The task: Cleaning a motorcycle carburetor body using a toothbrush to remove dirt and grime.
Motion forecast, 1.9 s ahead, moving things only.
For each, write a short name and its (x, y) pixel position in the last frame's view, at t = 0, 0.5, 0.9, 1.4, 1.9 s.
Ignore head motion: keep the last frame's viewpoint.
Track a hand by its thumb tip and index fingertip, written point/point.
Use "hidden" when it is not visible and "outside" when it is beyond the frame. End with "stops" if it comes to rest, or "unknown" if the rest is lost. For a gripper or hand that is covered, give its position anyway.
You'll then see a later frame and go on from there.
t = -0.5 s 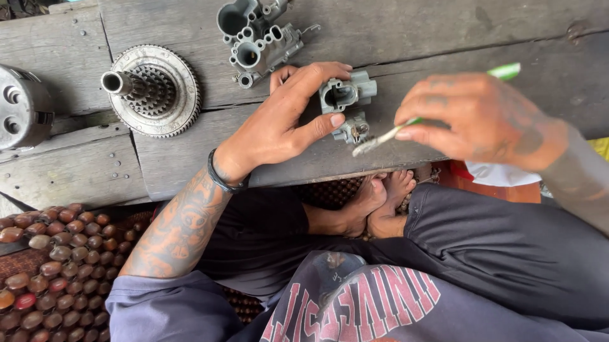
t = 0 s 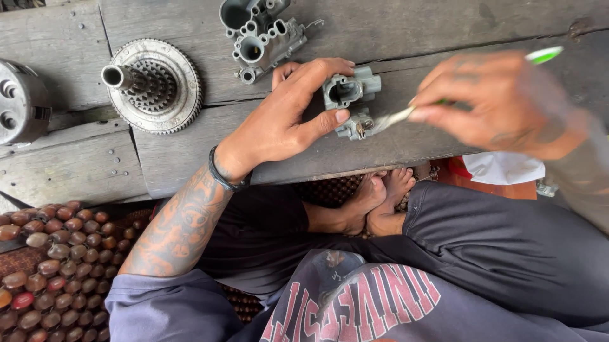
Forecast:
white and green toothbrush: (462, 92) (451, 97) (460, 88) (458, 98) (443, 109)
right hand: (426, 112)/(425, 104) (422, 116)/(419, 112) (423, 117)/(418, 111) (420, 120)/(410, 118) (416, 127)/(400, 125)

